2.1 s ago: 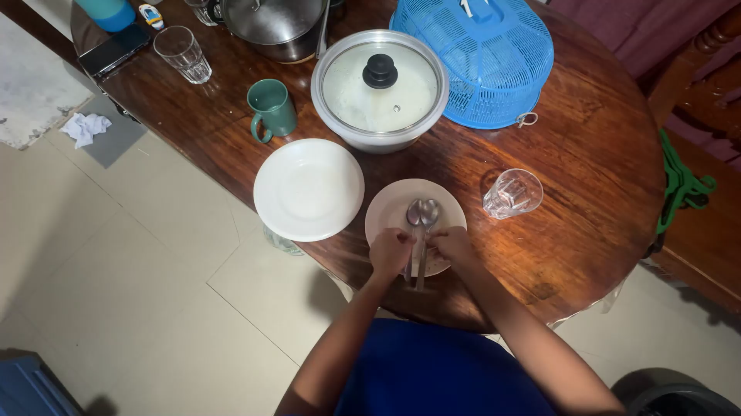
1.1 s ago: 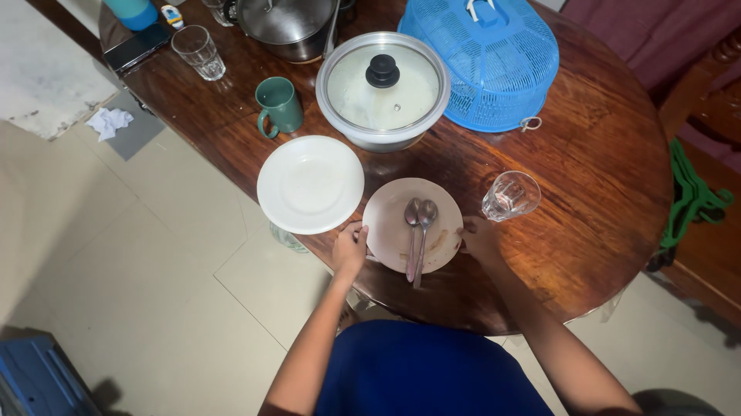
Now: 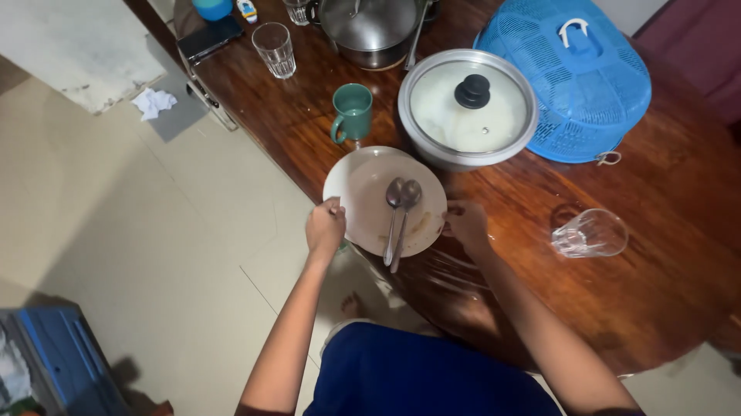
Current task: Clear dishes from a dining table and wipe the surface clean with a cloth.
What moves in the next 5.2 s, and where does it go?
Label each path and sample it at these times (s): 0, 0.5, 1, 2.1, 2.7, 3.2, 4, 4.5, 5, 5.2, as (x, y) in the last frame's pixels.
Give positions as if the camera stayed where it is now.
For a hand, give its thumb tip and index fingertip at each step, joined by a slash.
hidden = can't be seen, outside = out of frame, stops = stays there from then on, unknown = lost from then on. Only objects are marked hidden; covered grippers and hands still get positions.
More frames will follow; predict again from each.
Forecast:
food-stained cream plate: (390, 206) (381, 202) (382, 202) (380, 202) (380, 203) (350, 208) (141, 215) (20, 158) outside outside
white deep plate: (373, 198) (373, 198) (373, 198) (373, 198) (378, 201) (346, 208) (124, 218) outside outside outside
metal spoon with pointed handle: (393, 213) (379, 205) (381, 205) (379, 205) (381, 209) (353, 213) (151, 220) (30, 161) outside outside
metal spoon with rounded handle: (405, 217) (391, 212) (392, 212) (391, 211) (392, 213) (368, 215) (173, 212) (53, 151) outside outside
left hand: (339, 209)/(344, 205) (333, 198)/(333, 191) (336, 204)/(331, 193) (377, 214)/(370, 212) (338, 203)/(328, 200) (301, 221)/(294, 222) (49, 249)/(63, 248) outside outside outside
right hand: (443, 214)/(446, 204) (426, 213)/(428, 206) (430, 214)/(432, 207) (404, 219)/(401, 213) (422, 200)/(429, 194) (398, 191)/(404, 184) (199, 166)/(203, 164) (54, 107)/(77, 110) outside outside

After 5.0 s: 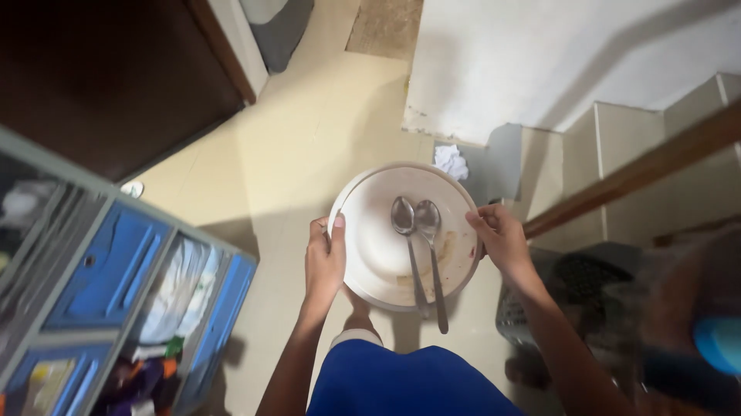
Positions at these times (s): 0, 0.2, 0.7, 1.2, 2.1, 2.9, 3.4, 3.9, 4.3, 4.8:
food-stained cream plate: (408, 236) (390, 172) (364, 44) outside outside outside outside outside outside outside
white deep plate: (406, 238) (389, 174) (362, 44) outside outside outside outside outside outside outside
metal spoon with pointed handle: (410, 243) (392, 179) (365, 51) outside outside outside outside outside outside outside
metal spoon with rounded handle: (433, 252) (413, 186) (382, 55) outside outside outside outside outside outside outside
left hand: (334, 221)/(336, 225) (325, 148)/(323, 156) (309, 23)/(310, 36) outside outside outside outside outside outside outside
right hand: (467, 213)/(473, 217) (451, 155)/(454, 163) (410, 27)/(416, 41) outside outside outside outside outside outside outside

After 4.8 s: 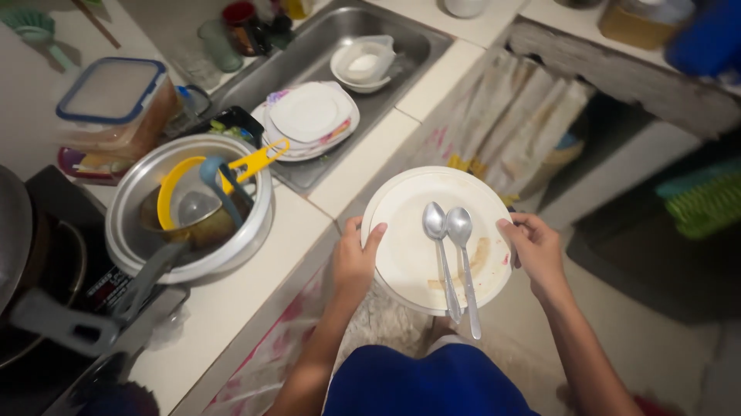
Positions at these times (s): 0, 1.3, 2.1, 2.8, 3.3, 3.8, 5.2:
food-stained cream plate: (438, 238) (351, 95) (316, 111) (309, 99) stops
white deep plate: (437, 244) (353, 99) (319, 115) (312, 101) stops
metal spoon with pointed handle: (441, 248) (360, 109) (325, 122) (317, 112) (335, 103) (354, 75) hidden
metal spoon with rounded handle: (465, 259) (377, 105) (337, 114) (327, 107) (339, 104) (356, 75) hidden
left hand: (380, 222)/(364, 221) (305, 106)/(298, 123) (289, 130)/(280, 147) (315, 115)/(313, 119) (339, 110)/(340, 112) (362, 83)/(360, 85) (381, 88)/(377, 91)
right hand: (502, 223)/(504, 222) (387, 76)/(390, 76) (343, 96)/(337, 91) (327, 103)/(329, 104) (343, 103)/(340, 106) (378, 51)/(379, 49) (390, 47)/(389, 54)

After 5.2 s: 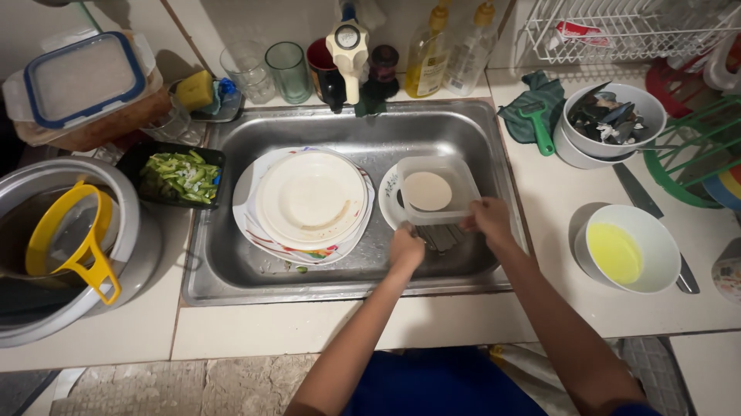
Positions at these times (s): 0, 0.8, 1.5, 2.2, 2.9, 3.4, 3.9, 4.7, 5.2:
clear plastic food container: (438, 188) (429, 202) (429, 202) hidden hidden hidden hidden hidden hidden
left hand: (415, 239)/(415, 232) (334, 238)/(342, 231) outside outside outside outside unknown
right hand: (471, 206)/(467, 209) (459, 201)/(480, 186) (184, 320)/(162, 334) outside outside outside unknown

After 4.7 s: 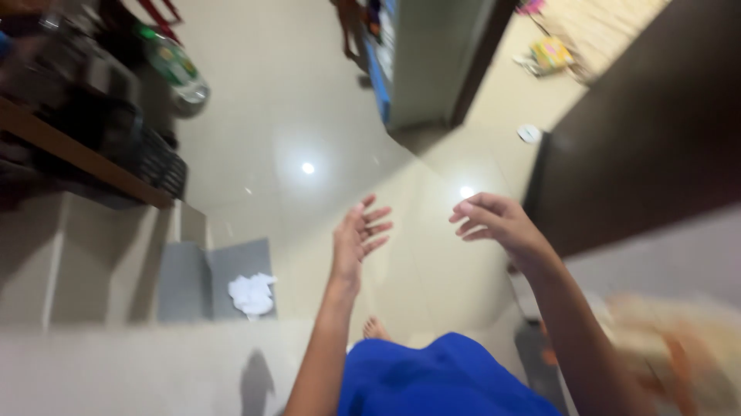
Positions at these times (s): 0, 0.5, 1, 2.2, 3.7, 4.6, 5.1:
left hand: (358, 207)/(374, 198) (286, 82)/(298, 83) (235, 43)/(236, 48) outside outside outside outside
right hand: (462, 206)/(456, 210) (374, 57)/(372, 68) outside outside outside outside outside

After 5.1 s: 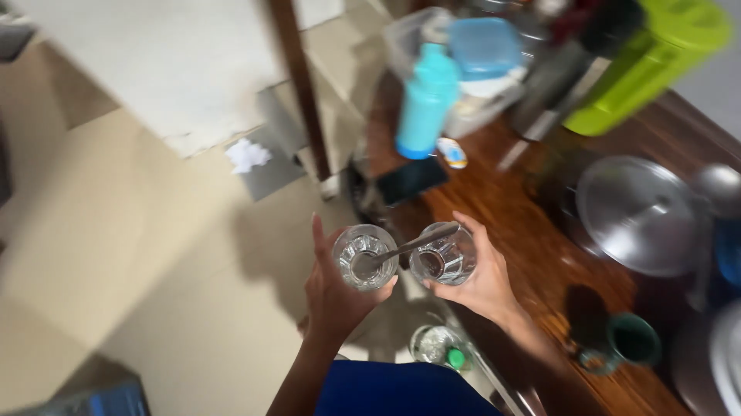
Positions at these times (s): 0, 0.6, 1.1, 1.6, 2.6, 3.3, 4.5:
clear faceted drinking glass: (442, 254) (173, 211) (50, 150) outside outside outside outside
clear faceted drinking glass: (365, 257) outside outside outside outside outside outside
long slim metal utensil: (408, 246) outside outside outside outside outside outside
left hand: (394, 281)/(316, 218) (137, 271)/(19, 230) outside outside outside outside outside
right hand: (425, 288)/(454, 212) (188, 248)/(192, 169) (66, 188)/(63, 116) outside outside outside outside

